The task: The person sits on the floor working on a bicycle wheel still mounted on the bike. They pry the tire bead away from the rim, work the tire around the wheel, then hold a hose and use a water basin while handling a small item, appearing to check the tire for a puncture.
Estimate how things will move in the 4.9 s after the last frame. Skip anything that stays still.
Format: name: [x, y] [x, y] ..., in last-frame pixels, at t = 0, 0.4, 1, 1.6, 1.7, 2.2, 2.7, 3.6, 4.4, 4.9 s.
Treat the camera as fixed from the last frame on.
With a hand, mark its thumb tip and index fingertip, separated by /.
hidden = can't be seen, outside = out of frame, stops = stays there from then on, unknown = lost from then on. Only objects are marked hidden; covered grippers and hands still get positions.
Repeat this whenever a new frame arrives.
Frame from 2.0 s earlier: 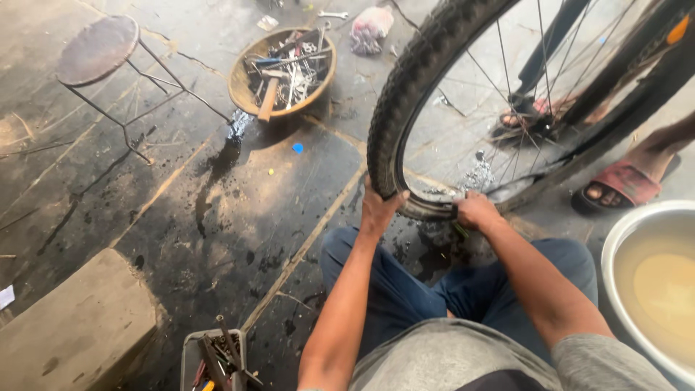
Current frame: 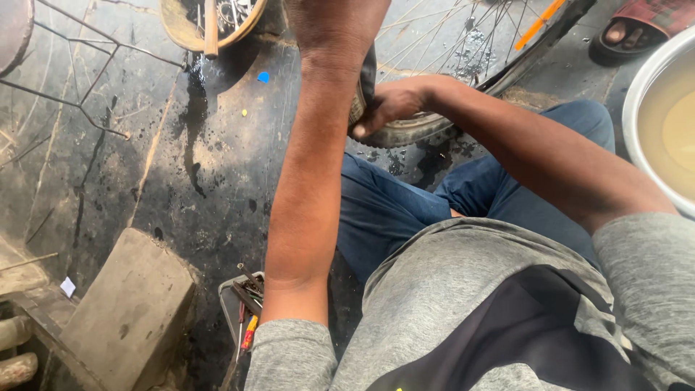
bicycle front wheel with black knobby tire: [467, 33] outside outside outside outside outside outside outside [437, 72] [455, 43]
right hand: [359, 133]/[340, 125] [384, 81]/[359, 78] outside outside outside [373, 88]/[369, 82] [381, 80]/[375, 59] [422, 82]/[419, 72] unknown

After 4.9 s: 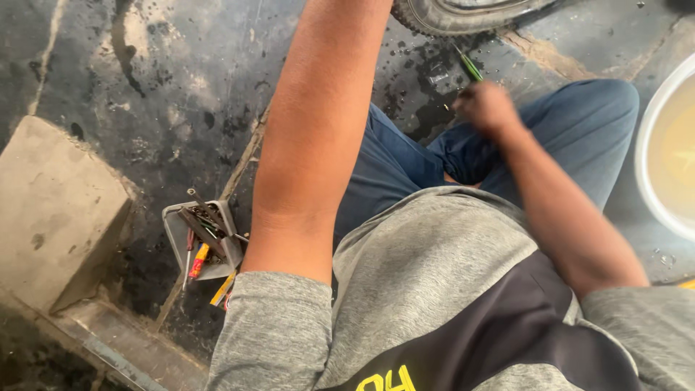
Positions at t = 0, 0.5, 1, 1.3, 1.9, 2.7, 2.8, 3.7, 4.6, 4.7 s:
right hand: [464, 93]/[466, 90] outside outside outside outside [546, 247]/[550, 242] [546, 249]/[551, 241] [593, 127]/[604, 116] [372, 80]/[376, 38] [373, 80]/[379, 40]

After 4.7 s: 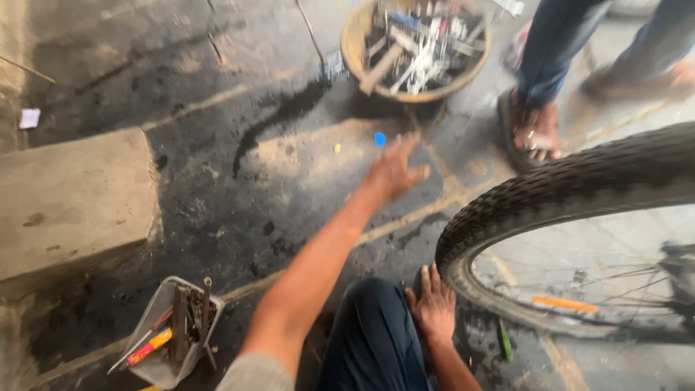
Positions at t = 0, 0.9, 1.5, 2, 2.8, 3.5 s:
bicycle front wheel with black knobby tire: [619, 239] [619, 239] [619, 239] [619, 239] [575, 262] [657, 253]
round tan bowl of tools: [416, 46] [414, 43] [418, 95] [413, 112] stops
flat metal screwdriver with dark handle: hidden hidden hidden hidden [402, 167] [355, 315]
left hand: [428, 170]/[414, 134] [427, 129]/[413, 96] [412, 181]/[404, 161] [436, 131]/[436, 125] [385, 180]/[384, 178] [342, 329]/[342, 319]
right hand: [405, 288]/[426, 262] [427, 288]/[426, 256] [406, 295]/[428, 267] [404, 293]/[429, 265] [403, 294]/[423, 277] [426, 296]/[422, 287]

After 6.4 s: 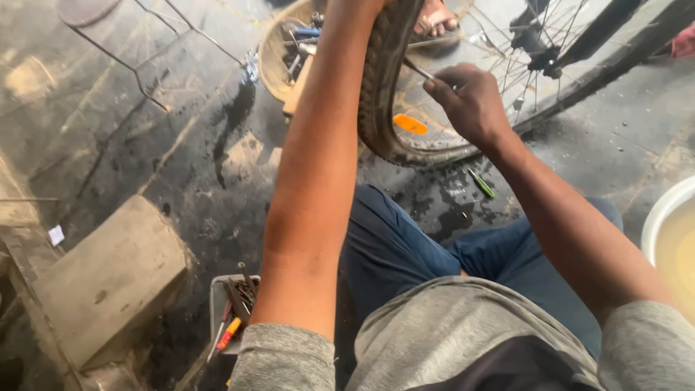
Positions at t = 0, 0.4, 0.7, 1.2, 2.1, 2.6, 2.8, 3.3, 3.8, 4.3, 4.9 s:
bicycle front wheel with black knobby tire: hidden [528, 39] [534, 36] [540, 15] [531, 44] [535, 42] [535, 40] [539, 37] [538, 39] [547, 38] [537, 51]
flat metal screwdriver with dark handle: [424, 74] [424, 77] [422, 71] [396, 93] [426, 123] [419, 103] [419, 101] [414, 107] [371, 133] [393, 132] [448, 135]
right hand: [429, 85]/[438, 84] [431, 87]/[436, 85] [429, 83]/[430, 81] [400, 93]/[395, 103] [432, 140]/[431, 136] [435, 110]/[427, 113] [434, 106]/[424, 113] [422, 108]/[416, 119] [351, 132]/[347, 138] [375, 139]/[372, 142] [451, 150]/[454, 149]

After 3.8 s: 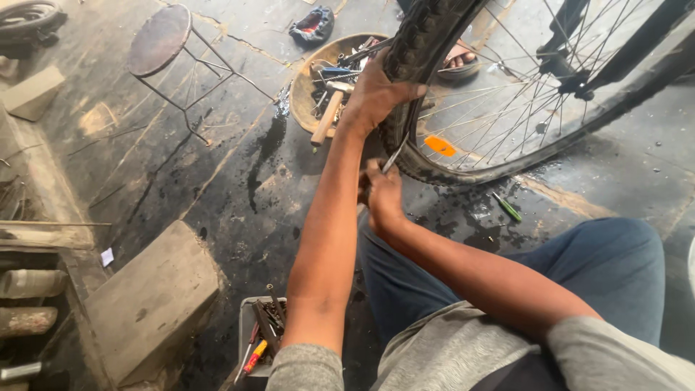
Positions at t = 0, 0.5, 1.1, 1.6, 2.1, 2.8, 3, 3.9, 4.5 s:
bicycle front wheel with black knobby tire: [552, 67] [557, 68] [545, 81] [544, 76] [532, 84] [526, 104] [520, 111] [524, 117] [495, 151]
flat metal screwdriver with dark handle: [391, 161] [412, 160] [468, 161] [440, 149] [404, 183] [453, 193] [508, 179] [451, 199] [462, 216]
left hand: [424, 91]/[408, 50] [426, 116]/[410, 86] [430, 116]/[414, 88] [427, 114]/[415, 85] [432, 124]/[414, 89] [443, 117]/[421, 89] [446, 116]/[419, 86] [477, 124]/[446, 87] [454, 169]/[414, 142]
right hand: [372, 160]/[368, 166] [395, 166]/[392, 170] [471, 175]/[474, 174] [450, 152]/[455, 152] [391, 184]/[390, 190] [464, 201]/[466, 198] [526, 191]/[521, 189] [426, 193]/[423, 198] [449, 220]/[449, 229]

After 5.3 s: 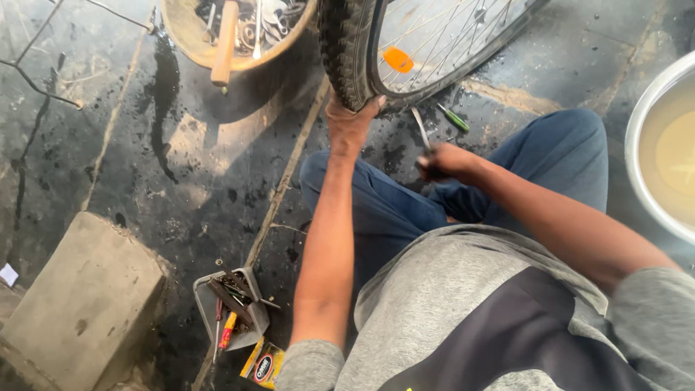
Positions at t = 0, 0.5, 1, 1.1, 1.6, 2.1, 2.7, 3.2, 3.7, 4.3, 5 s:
bicycle front wheel with black knobby tire: [429, 33] outside [417, 51] [417, 51] outside outside outside outside outside outside [462, 29]
flat metal screwdriver with dark handle: [424, 136] [508, 112] [521, 82] stops
left hand: [384, 94]/[355, 71] [368, 80]/[335, 56] [359, 79]/[328, 65] [361, 81]/[328, 65] outside outside outside outside outside outside outside
right hand: [411, 158]/[416, 166] [485, 94]/[477, 106] [445, 154]/[449, 147] [438, 159]/[443, 151] [436, 119]/[438, 116] outside outside [413, 10]/[394, 4] [408, 18]/[395, 2] [409, 25]/[392, 2] [471, 122]/[483, 117]

